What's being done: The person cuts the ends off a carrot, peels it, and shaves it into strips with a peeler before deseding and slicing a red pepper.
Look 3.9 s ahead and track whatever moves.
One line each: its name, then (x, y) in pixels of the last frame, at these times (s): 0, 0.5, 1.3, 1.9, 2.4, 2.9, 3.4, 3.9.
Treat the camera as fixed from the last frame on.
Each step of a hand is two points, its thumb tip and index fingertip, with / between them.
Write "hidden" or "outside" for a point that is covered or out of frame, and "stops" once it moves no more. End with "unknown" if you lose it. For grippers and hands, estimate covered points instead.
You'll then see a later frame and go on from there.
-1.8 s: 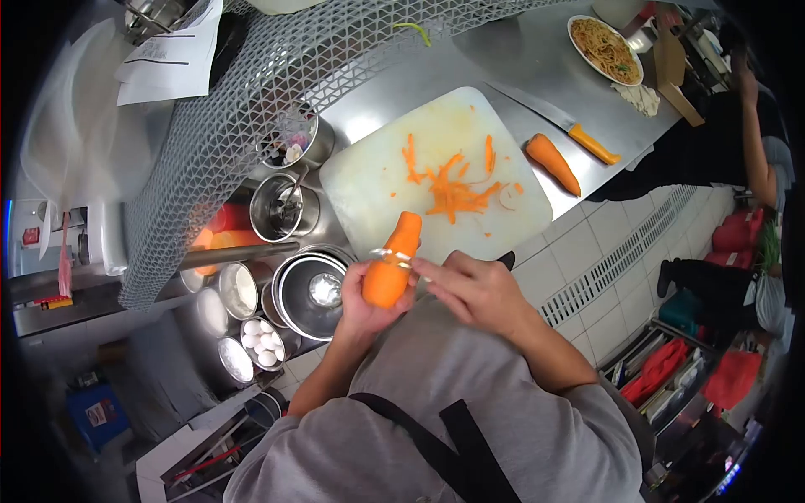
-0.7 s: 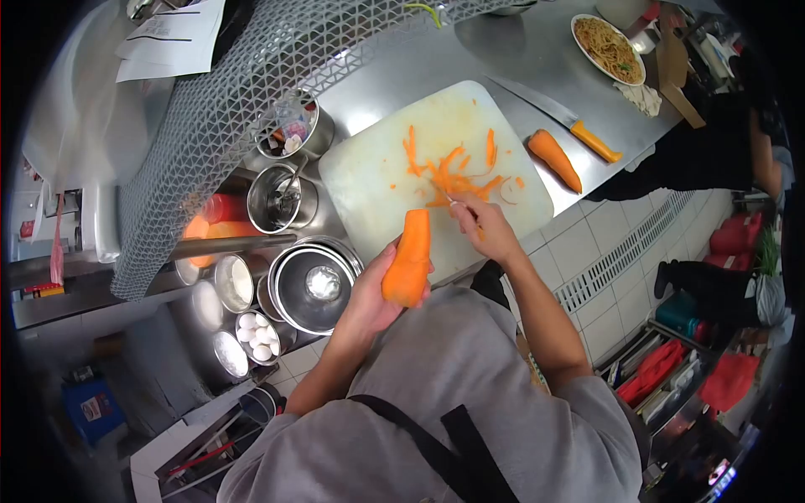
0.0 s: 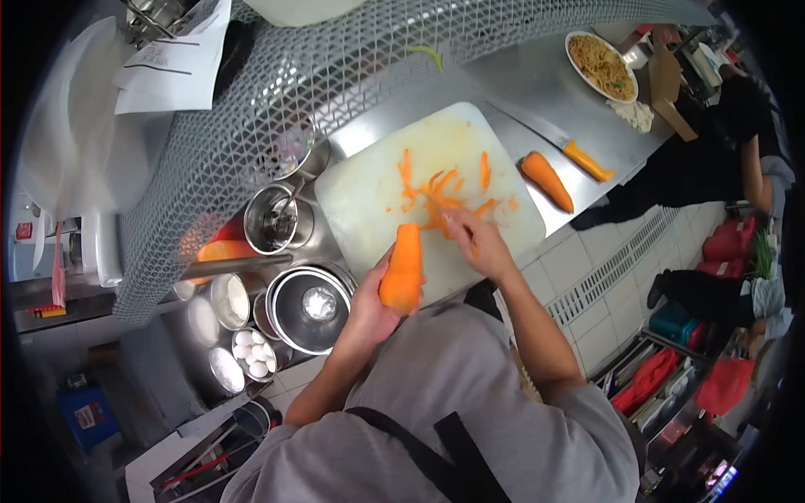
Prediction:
short blunt carrot: (404, 272) (400, 273) (397, 273) (390, 252) (401, 282) (399, 284) (395, 266) (397, 273)
metal peeler with white handle: (439, 209) (430, 235) (437, 219) (439, 228) (432, 236) (439, 235) (421, 258) (435, 236)
left hand: (384, 256)/(408, 236) (373, 253)/(412, 255) (373, 257)/(412, 260) (390, 266)/(389, 222) (386, 251)/(407, 240) (384, 262)/(389, 238) (394, 271)/(384, 240) (406, 282)/(382, 239)
right hand: (450, 224)/(445, 212) (441, 256)/(432, 238) (450, 237)/(443, 218) (445, 241)/(438, 227) (433, 264)/(431, 233) (452, 253)/(444, 239) (437, 277)/(430, 257) (449, 258)/(443, 239)

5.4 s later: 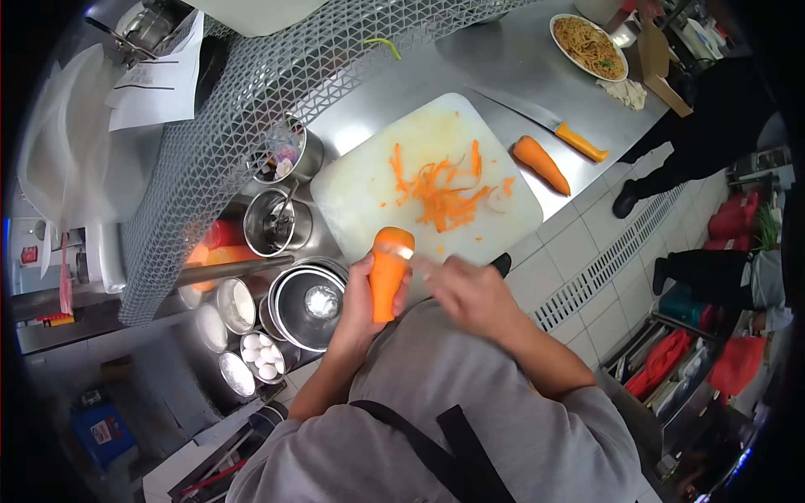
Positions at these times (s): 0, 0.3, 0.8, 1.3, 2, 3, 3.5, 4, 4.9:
short blunt carrot: (389, 272) (390, 271) (387, 273) (385, 273) (376, 271) (386, 226) stops
long pointed carrot: (541, 163) (541, 163) (541, 163) (541, 163) (541, 163) (541, 163) (541, 163) (545, 165) (561, 177)
metal peeler with white handle: (410, 257) (438, 219) (410, 253) (446, 219) (458, 198) (474, 196) (514, 213) (527, 151) (587, 169)
pile of carrot peelings: (447, 200) (447, 200) (447, 200) (447, 200) (447, 200) (447, 200) (445, 198) (443, 198) (478, 193)
left hand: (369, 250)/(400, 250) (368, 252)/(403, 260) (364, 250)/(403, 251) (361, 254)/(415, 243) (358, 246)/(394, 251) (549, 274)/(540, 243) (449, 232)/(416, 221) (420, 186)/(389, 177) (486, 229)/(431, 197)
right hand: (443, 271)/(429, 248) (455, 244)/(445, 221) (437, 278)/(424, 254) (451, 239)/(445, 214) (468, 218)/(461, 197) (490, 222)/(478, 197) (516, 228)/(510, 205) (536, 177)/(542, 163) (570, 187)/(582, 174)

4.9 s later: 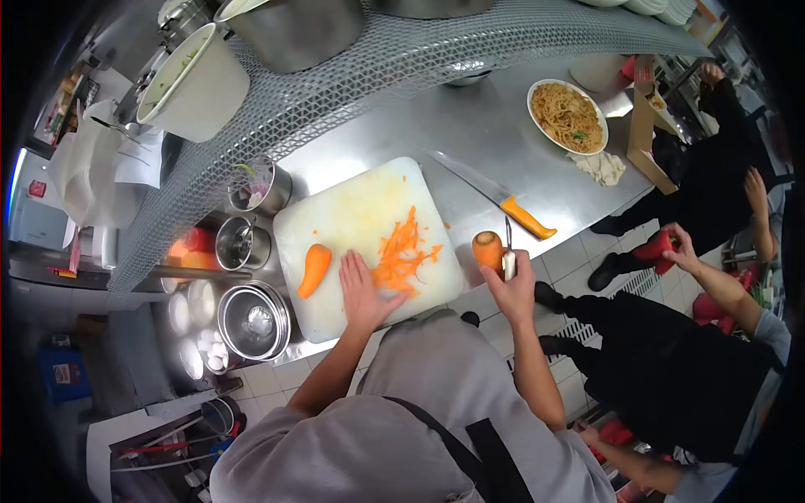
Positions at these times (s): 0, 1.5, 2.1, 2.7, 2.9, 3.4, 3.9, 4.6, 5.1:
long pointed carrot: (488, 251) (381, 257) (359, 282) (359, 266) (359, 278) (353, 266) (340, 267) (344, 266) (315, 254)
metal peeler with white handle: (509, 248) (361, 281) (374, 244) (340, 291) (376, 247) (337, 296) (375, 244) (338, 280) (322, 249)
pile of carrot peelings: (401, 255) (458, 219) stops
left hand: (405, 288)/(357, 252) (354, 248)/(382, 243) (330, 269)/(353, 263) (331, 258)/(359, 259) (330, 265)/(358, 266) (326, 259)/(354, 262) (316, 261)/(342, 262) (321, 260)/(347, 265) (294, 248)/(319, 250)
right hand: (485, 264)/(504, 252) (373, 305)/(369, 287) (383, 259)/(382, 245) (359, 314)/(349, 295) (387, 265)/(386, 250) (353, 319)/(350, 301) (382, 259)/(382, 248) (353, 297)/(347, 279) (335, 271)/(329, 255)

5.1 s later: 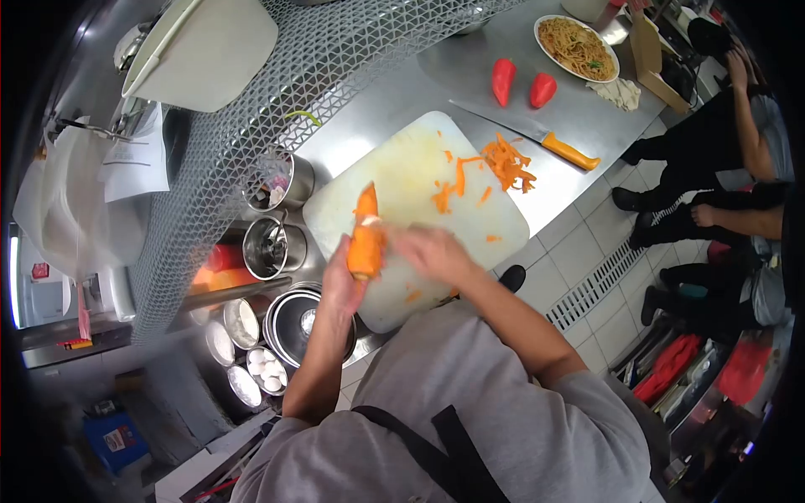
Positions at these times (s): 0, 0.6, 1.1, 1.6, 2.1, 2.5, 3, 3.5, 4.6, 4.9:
long pointed carrot: (366, 234) (404, 243) (402, 247) (414, 263) (407, 241) (412, 258) (409, 245) (387, 241) (411, 259) (392, 249)
metal peeler with white handle: (379, 224) (408, 264) (409, 262) (437, 191) (408, 277) (446, 186) (418, 241) (403, 264) (425, 194) (407, 254)
left hand: (342, 232)/(370, 228) (377, 240)/(407, 243) (378, 246)/(407, 244) (388, 256)/(418, 258) (382, 241)/(410, 239) (386, 253)/(418, 254) (384, 240)/(416, 242) (362, 237)/(392, 234) (381, 254)/(414, 248) (362, 243)/(392, 238)
right hand: (399, 245)/(388, 229) (432, 287)/(417, 272) (432, 280)/(419, 258) (446, 203)/(443, 191) (437, 295)/(420, 279) (459, 203)/(454, 193) (443, 259)/(427, 239) (434, 286)/(415, 264) (444, 210)/(434, 194) (439, 268)/(420, 251)

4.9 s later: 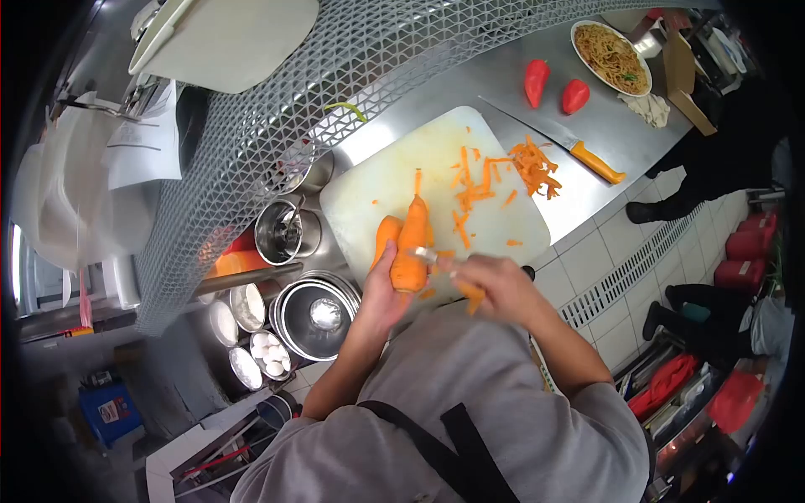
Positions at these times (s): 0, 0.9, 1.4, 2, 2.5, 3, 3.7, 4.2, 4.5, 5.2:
long pointed carrot: (413, 246) (432, 245) (416, 236) (419, 244) (420, 240) (434, 254) (426, 255) (431, 246) (431, 244) (426, 277)
metal peeler with white handle: (431, 257) (436, 237) (420, 275) (432, 266) (448, 220) (462, 177) (460, 207) (451, 228) (452, 224) (499, 215)
left hand: (383, 238)/(414, 235) (408, 234)/(437, 235) (392, 229)/(420, 230) (395, 233)/(426, 233) (398, 227)/(426, 231) (409, 241)/(440, 249) (415, 252)/(419, 236) (435, 259)/(423, 229) (432, 258)/(421, 231) (412, 260)/(443, 247)
right hand: (463, 274)/(446, 254) (460, 259)/(448, 242) (458, 298)/(445, 280) (457, 284)/(447, 265) (462, 240)/(453, 218) (472, 201)/(467, 185) (479, 228)/(473, 213) (475, 243)/(466, 223) (473, 247)/(464, 227) (496, 227)/(504, 204)

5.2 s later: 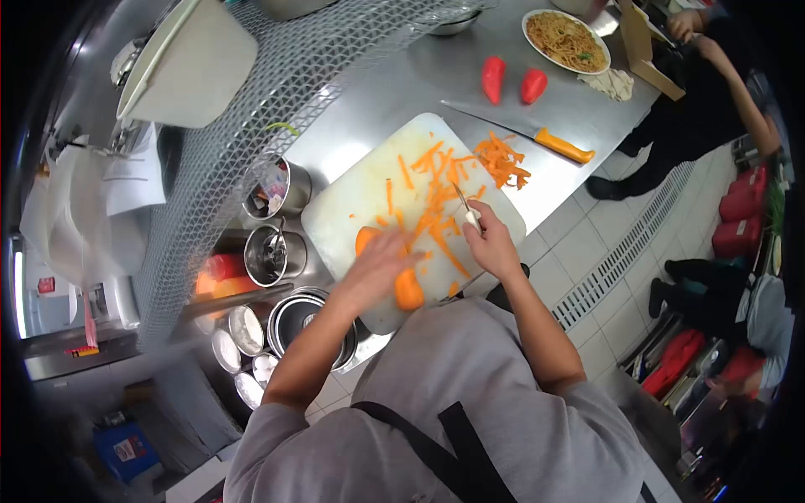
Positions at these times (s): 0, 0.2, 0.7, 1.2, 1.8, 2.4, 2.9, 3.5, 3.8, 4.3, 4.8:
short blunt carrot: (365, 243) (366, 248) (340, 285) stops
long pointed carrot: (405, 279) (413, 276) (414, 242) (410, 248) (407, 247) (412, 249) (415, 252) (408, 256) (406, 258) (415, 267) (421, 251)
metal peeler with white handle: (468, 210) (464, 217) (417, 242) (444, 209) (448, 216) (450, 214) (451, 216) (452, 217) (450, 218) (437, 232) (447, 204)
left hand: (389, 265)/(417, 249) (404, 277)/(421, 259) (425, 257)/(404, 235) (417, 259)/(395, 238) (415, 257)/(396, 237) (420, 262)/(401, 242) (434, 265)/(431, 243) (430, 263)/(428, 250) (425, 269)/(428, 244) (434, 275)/(436, 251) (410, 236)/(425, 233)
right hand: (466, 222)/(472, 199) (465, 229)/(467, 209) (442, 260)/(433, 240) (450, 227)/(445, 211) (459, 231)/(455, 217) (457, 238)/(451, 220) (457, 241)/(451, 223) (462, 235)/(456, 215) (460, 241)/(455, 223) (459, 259)/(449, 235) (467, 243)/(462, 215)

